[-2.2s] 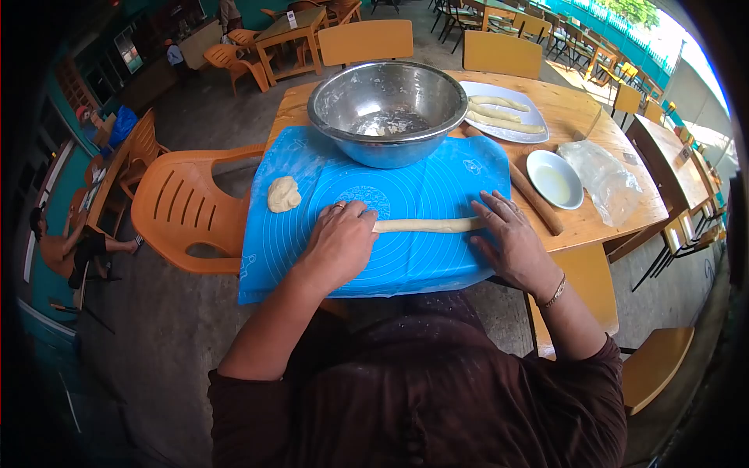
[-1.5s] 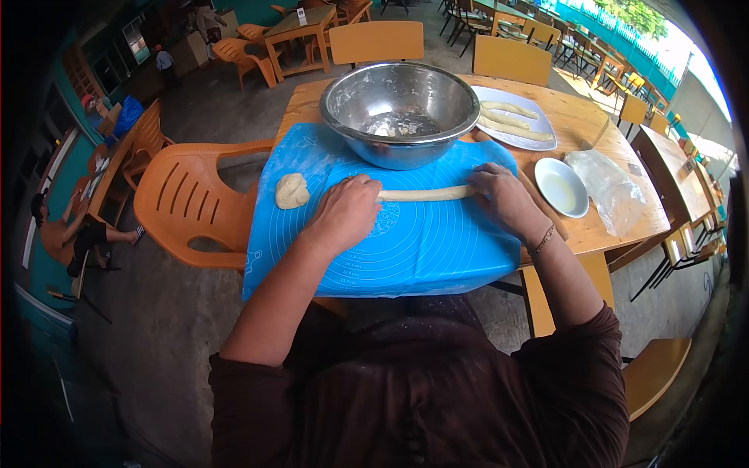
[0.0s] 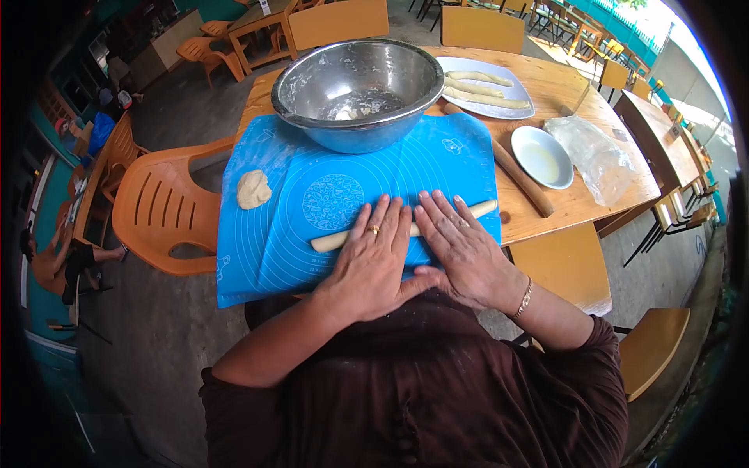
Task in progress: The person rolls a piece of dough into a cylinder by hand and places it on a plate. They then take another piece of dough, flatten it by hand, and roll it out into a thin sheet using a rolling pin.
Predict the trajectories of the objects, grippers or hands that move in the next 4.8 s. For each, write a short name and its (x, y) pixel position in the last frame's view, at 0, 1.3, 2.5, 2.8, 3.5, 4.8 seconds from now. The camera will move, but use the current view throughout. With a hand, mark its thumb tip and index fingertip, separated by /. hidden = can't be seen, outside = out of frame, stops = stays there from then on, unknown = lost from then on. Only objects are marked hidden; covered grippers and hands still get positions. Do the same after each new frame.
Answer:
long dough cylinder: (405, 227) (409, 239) (420, 236) (467, 151) (479, 64) (469, 74)
left hand: (433, 278)/(404, 208) (374, 264)/(361, 227) (383, 252)/(374, 243) (453, 150)/(445, 145) (457, 58)/(452, 56) (429, 73)/(432, 68)
right hand: (421, 270)/(423, 208) (463, 235)/(466, 194) (476, 232)/(477, 220) (530, 149)/(529, 141) (511, 67)/(513, 65) (510, 81)/(502, 76)

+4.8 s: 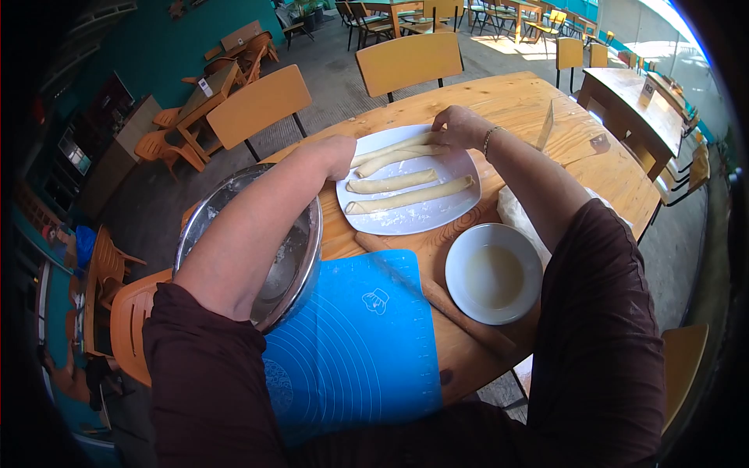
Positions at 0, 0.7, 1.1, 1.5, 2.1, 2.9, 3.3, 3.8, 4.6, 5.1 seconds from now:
small dough lump: (199, 371) (199, 371) (199, 371) (199, 371) (203, 364) (263, 356) (270, 337) (257, 281) (272, 273) (272, 273)
steel mixing bowl: (255, 248) (255, 248) (255, 248) (255, 248) (255, 248) (255, 248) (234, 234) (181, 187) (208, 194) (214, 210)
blue silicone baking mat: (279, 374) (279, 374) (279, 374) (279, 374) (279, 374) (279, 374) (272, 363) (271, 318) stops
left hand: (339, 172)/(344, 158) (331, 177)/(331, 167) (282, 121)/(277, 98) (141, 301)/(127, 263) (217, 368)/(198, 345) (275, 361)/(259, 339) (292, 357)/(260, 317) (272, 291)/(247, 261) (249, 311)/(223, 283) unknown
right hand: (444, 140)/(434, 134) (467, 114)/(468, 111) (526, 182)/(520, 143) (424, 395)/(418, 365) (281, 372)/(275, 344) (303, 296)/(332, 253) (255, 288)/(252, 273) (172, 251)/(171, 234) (194, 244)/(198, 235) (206, 264)/(195, 231)

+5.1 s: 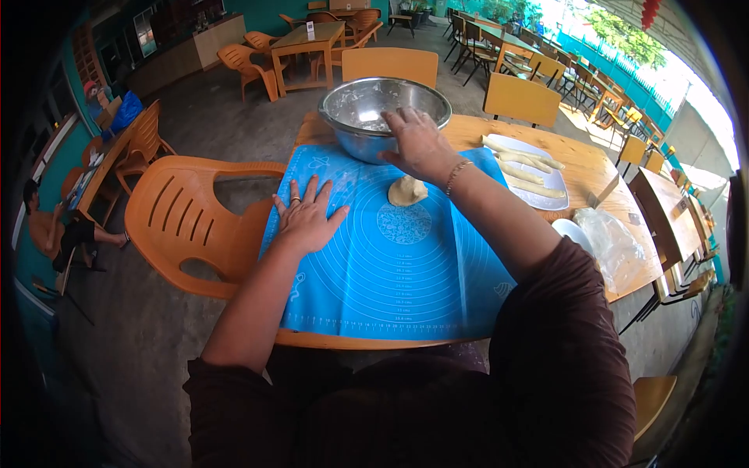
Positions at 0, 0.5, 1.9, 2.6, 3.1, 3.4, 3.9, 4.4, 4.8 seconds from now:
wooden rolling pin: (541, 244) (541, 244) (541, 244) (541, 244) (544, 247) (538, 246) (475, 244) (499, 230) (523, 223)
white square plate: (527, 172) (527, 172) (540, 164) (542, 167) (541, 167) (541, 170) (538, 179) stops
right hand: (386, 148)/(389, 119) (471, 272)/(491, 232) (540, 184)/(539, 187) (543, 197)/(544, 199) (536, 195)/(538, 197) (541, 200)/(542, 202) (540, 215)/(541, 215) (627, 235)/(626, 234) (620, 259)/(617, 260)

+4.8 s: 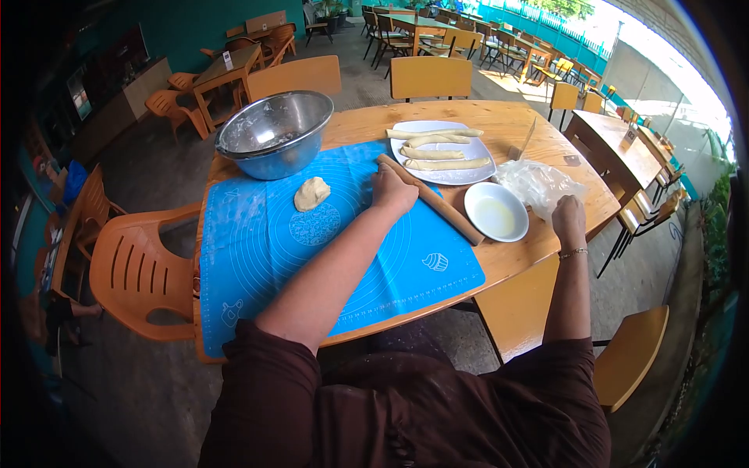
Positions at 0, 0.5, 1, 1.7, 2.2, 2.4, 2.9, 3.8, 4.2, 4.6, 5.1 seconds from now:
small dough lump: (311, 194) (311, 194) (311, 194) (309, 193) (311, 194) (311, 194) (311, 193) (308, 190) (260, 174) (261, 190) (264, 190)
left hand: (417, 186)/(379, 162) (391, 207)/(380, 185) (294, 195)/(289, 180) (317, 198)/(310, 176) (319, 200)/(312, 178) (318, 200)/(311, 178) (318, 200)/(312, 178) (316, 192)/(309, 174) (243, 152)/(268, 154) (257, 166)/(267, 177) (258, 168)/(270, 178)
right hand: (559, 205)/(557, 207) (542, 176)/(539, 175) (524, 172)/(522, 171) (530, 173)/(526, 171) (549, 190)/(549, 187) (527, 182)/(526, 178) (549, 178)/(552, 177) (592, 182)/(596, 184) (442, 147)/(433, 152) (294, 259)/(287, 237) (265, 264)/(271, 225)

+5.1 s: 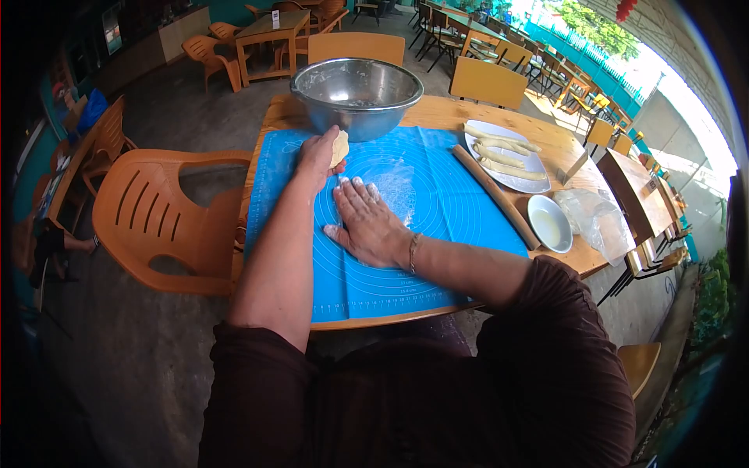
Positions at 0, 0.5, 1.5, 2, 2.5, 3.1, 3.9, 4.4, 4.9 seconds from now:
small dough lump: (337, 149) (343, 153) (342, 154) (343, 157) (345, 156) (344, 157) (425, 170) (411, 165) (405, 170)
left hand: (337, 124)/(342, 138) (349, 130)/(349, 145) (350, 133)/(349, 147) (351, 135)/(350, 147) (352, 135)/(351, 147) (352, 135)/(351, 148) (417, 135)/(443, 136) (398, 137)/(419, 142) (370, 122)/(399, 137)
right hand: (332, 226)/(342, 186) (404, 218)/(418, 182) (367, 297)/(351, 249) (426, 196)/(437, 170) (359, 203)/(373, 170) (361, 263)/(363, 219) (426, 124)/(410, 136) (412, 149)/(405, 161) (407, 176)/(406, 138)

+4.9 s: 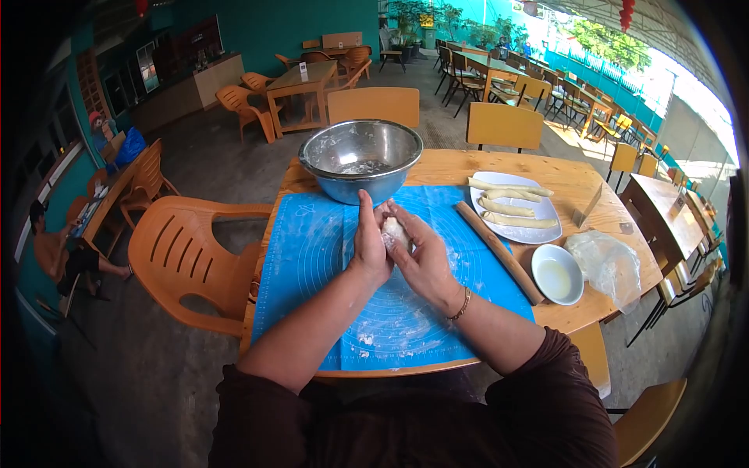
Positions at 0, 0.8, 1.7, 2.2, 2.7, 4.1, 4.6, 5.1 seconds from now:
small dough lump: (394, 235) (408, 242) (403, 245) (411, 247) (433, 216) (401, 240) (410, 243) (396, 253)
left hand: (358, 192)/(394, 202) (402, 196)/(423, 232) (388, 195)/(435, 217) (397, 217)/(425, 218) (387, 204)/(419, 225) (371, 207)/(396, 216) (395, 208)/(416, 213) (383, 208)/(411, 222)
right hand: (393, 242)/(392, 206) (438, 195)/(415, 201) (401, 227)/(403, 228) (410, 220)/(412, 218) (422, 214)/(421, 202) (401, 219)/(396, 229) (416, 216)/(402, 215) (398, 228)/(387, 214)

